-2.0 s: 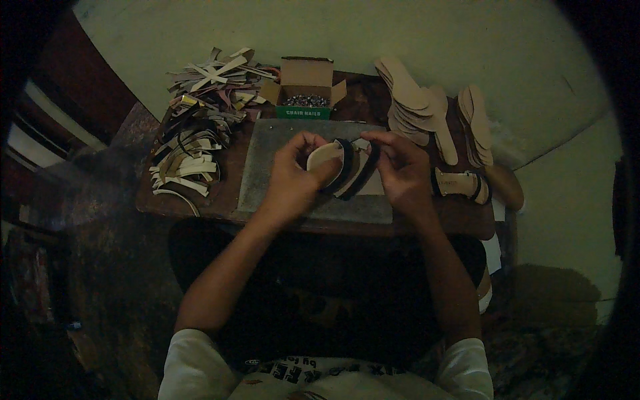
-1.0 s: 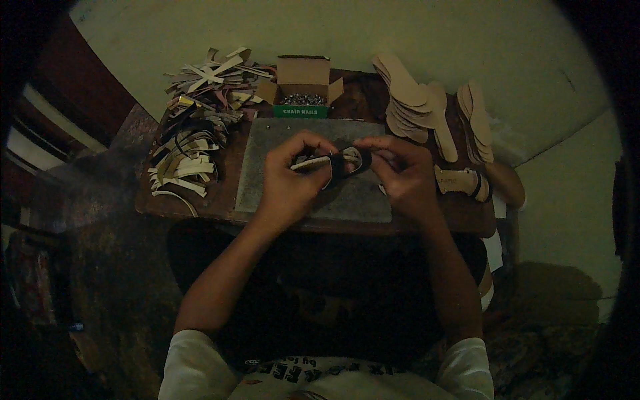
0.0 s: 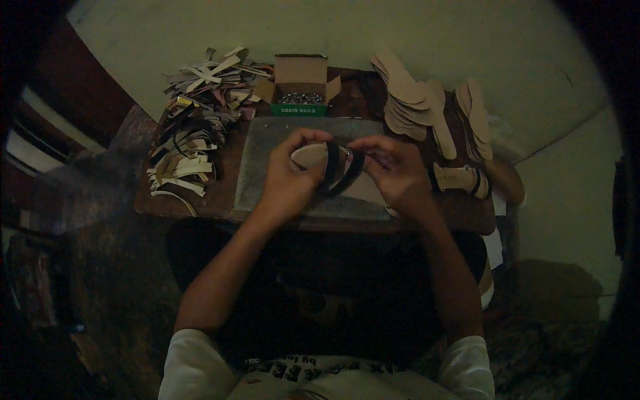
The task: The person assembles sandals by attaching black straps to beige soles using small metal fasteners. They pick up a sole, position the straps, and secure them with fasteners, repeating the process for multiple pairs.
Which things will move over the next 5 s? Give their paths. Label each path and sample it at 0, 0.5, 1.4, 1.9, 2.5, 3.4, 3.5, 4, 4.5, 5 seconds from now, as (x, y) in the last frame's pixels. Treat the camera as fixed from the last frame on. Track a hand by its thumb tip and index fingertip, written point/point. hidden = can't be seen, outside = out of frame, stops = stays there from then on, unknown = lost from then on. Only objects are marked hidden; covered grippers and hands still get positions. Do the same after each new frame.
beige sandal with black straps: (358, 178) (358, 182) (347, 216) (340, 224) (360, 211) (362, 204) (366, 201) (365, 198) (336, 131) (335, 133)
left hand: (330, 157)/(330, 142) (332, 150)/(327, 139) (329, 151)/(327, 153) (331, 157)/(326, 158) (325, 155)/(322, 155) (321, 151)/(318, 149) (322, 151)/(319, 150) (324, 154)/(319, 149) (279, 123)/(270, 121) (276, 123)/(270, 121)
right hand: (361, 161)/(352, 144) (365, 158)/(357, 145) (365, 168)/(358, 158) (361, 163)/(353, 165) (363, 147)/(356, 152) (354, 161)/(353, 146) (355, 163)/(354, 147) (357, 166)/(362, 151) (398, 121)/(392, 114) (397, 130)/(391, 117)

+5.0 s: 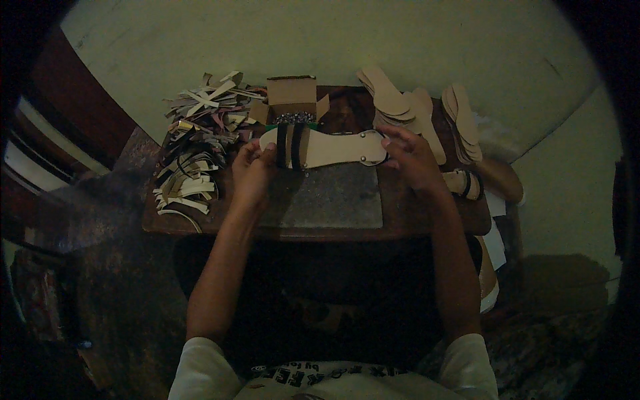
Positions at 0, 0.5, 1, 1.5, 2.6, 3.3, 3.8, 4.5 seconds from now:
beige sandal with black straps: (326, 149) (341, 161) (350, 167) (353, 173) (355, 172) (356, 145) (361, 188) (432, 148)
left hand: (271, 143)/(266, 141) (289, 150)/(282, 147) (306, 156)/(298, 152) (313, 159)/(302, 154) (311, 160)/(304, 155) (315, 158)/(320, 161) (348, 184)/(344, 200) (417, 136)/(411, 148)
right hand: (384, 141)/(377, 130) (353, 162)/(363, 126) (331, 194)/(347, 140) (331, 197)/(346, 137) (337, 187)/(348, 137) (347, 170)/(371, 136) (378, 193)/(379, 179) (466, 169)/(462, 146)

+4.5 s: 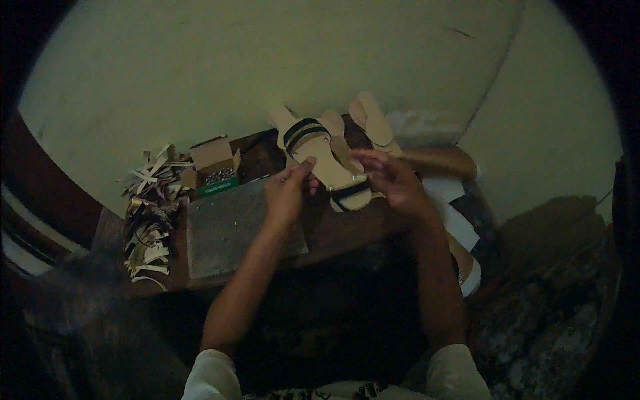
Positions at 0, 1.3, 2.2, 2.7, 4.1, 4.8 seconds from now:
beige sandal with black straps: (327, 167) (379, 172) (373, 176) (375, 178) stops
left hand: (312, 162)/(313, 174) (345, 185)/(339, 184) (341, 195)/(328, 181) (354, 210)/(340, 179) (263, 218)/(262, 214) (233, 203)/(232, 200)
right hand: (362, 174)/(356, 154) (412, 166)/(415, 167) (408, 166)/(413, 173) (408, 169)/(410, 174) (290, 187)/(291, 174) (293, 152)/(298, 140)

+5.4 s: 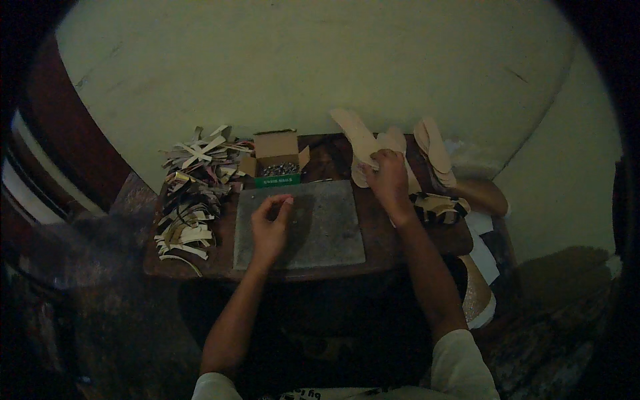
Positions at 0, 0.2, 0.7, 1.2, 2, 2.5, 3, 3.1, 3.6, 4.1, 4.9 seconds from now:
plain beige sole: (359, 137) (361, 136) (361, 138) (352, 139) (292, 197) (320, 184) (294, 237) (293, 241) (293, 240) stops
left hand: (291, 201)/(291, 199) (291, 201)/(291, 198) (297, 204)/(297, 203) (302, 206)/(301, 203) (271, 195)/(266, 191) (290, 200)/(285, 195) (268, 233)/(262, 232) (271, 236)/(263, 233) (286, 254)/(283, 224) (284, 244)/(277, 217) (157, 205)/(155, 207)
right hand: (368, 162)/(374, 156) (369, 165)/(377, 157) (366, 168)/(381, 159) (359, 181)/(377, 169) (336, 226)/(337, 193) (348, 187)/(347, 181) (334, 227)/(337, 218) (332, 229)/(337, 220) (301, 223)/(301, 217) (312, 205)/(316, 199) (196, 205)/(193, 192)

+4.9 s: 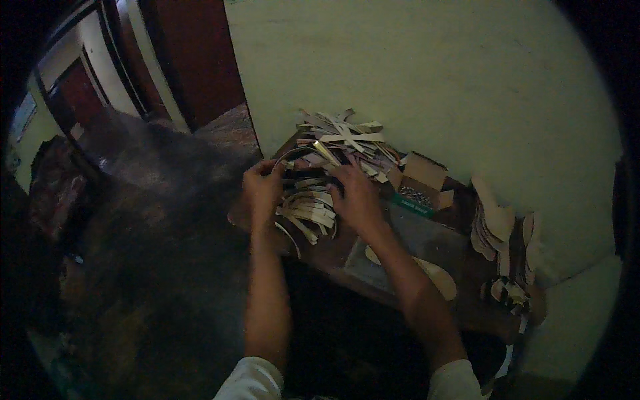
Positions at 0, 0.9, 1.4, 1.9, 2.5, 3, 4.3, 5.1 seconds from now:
black strap with beige backing: (294, 151) (297, 167) (282, 157) (403, 232) (409, 240) (405, 239) (393, 248) (410, 227)
black strap with beige backing: hidden hidden (246, 139) (413, 199) (434, 225) (440, 221) (472, 240) (472, 240)
cream-faced strap: hidden (316, 171) (320, 161) (436, 203) (446, 231) (444, 236) (461, 248) (461, 248)
left hand: (284, 163)/(276, 162) (300, 168)/(294, 162) (267, 148)/(279, 149) (397, 206)/(406, 211) (394, 220)/(393, 209) (395, 218)/(393, 200) (411, 226)/(409, 230) (418, 224)/(409, 215)
right hand: (332, 188)/(335, 173) (329, 184)/(323, 174) (342, 169)/(343, 159) (459, 228)/(456, 217) (453, 250)/(452, 239) (434, 260)/(435, 246) (410, 285)/(425, 260) (419, 275)/(427, 264)

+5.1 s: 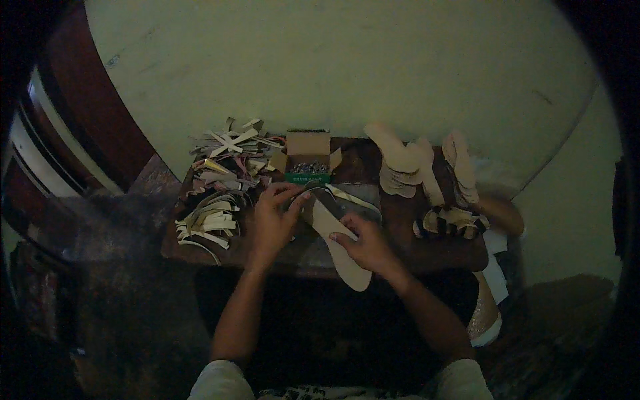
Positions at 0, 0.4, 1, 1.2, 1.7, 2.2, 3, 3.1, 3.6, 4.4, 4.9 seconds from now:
plain beige sole: (336, 240) (329, 232) (335, 238) (336, 237) (334, 238) (339, 244) (354, 250) (358, 249) (361, 246) (350, 250) (337, 249)
black strap with beige backing: (298, 200) (288, 232) (298, 226) (293, 209) (317, 207) (332, 219) (339, 212) (341, 207) (347, 199) (348, 191) (344, 191)
left hand: (302, 194)/(295, 189) (296, 208)/(300, 209) (311, 204)/(312, 206) (296, 193)/(298, 193) (315, 206)/(312, 214) (330, 214)/(323, 225) (337, 218)/(338, 224) (340, 224)/(338, 227) (324, 220)/(322, 220) (331, 214)/(332, 213) (336, 219)/(330, 210)
right hand: (331, 241)/(338, 227) (333, 235)/(338, 228) (336, 239)/(337, 232) (337, 238)/(338, 232) (336, 236)/(337, 230) (346, 220)/(354, 195) (360, 212)/(360, 204) (363, 210)/(363, 203) (369, 207)/(369, 199) (362, 207)/(360, 203) (359, 212)/(360, 202)

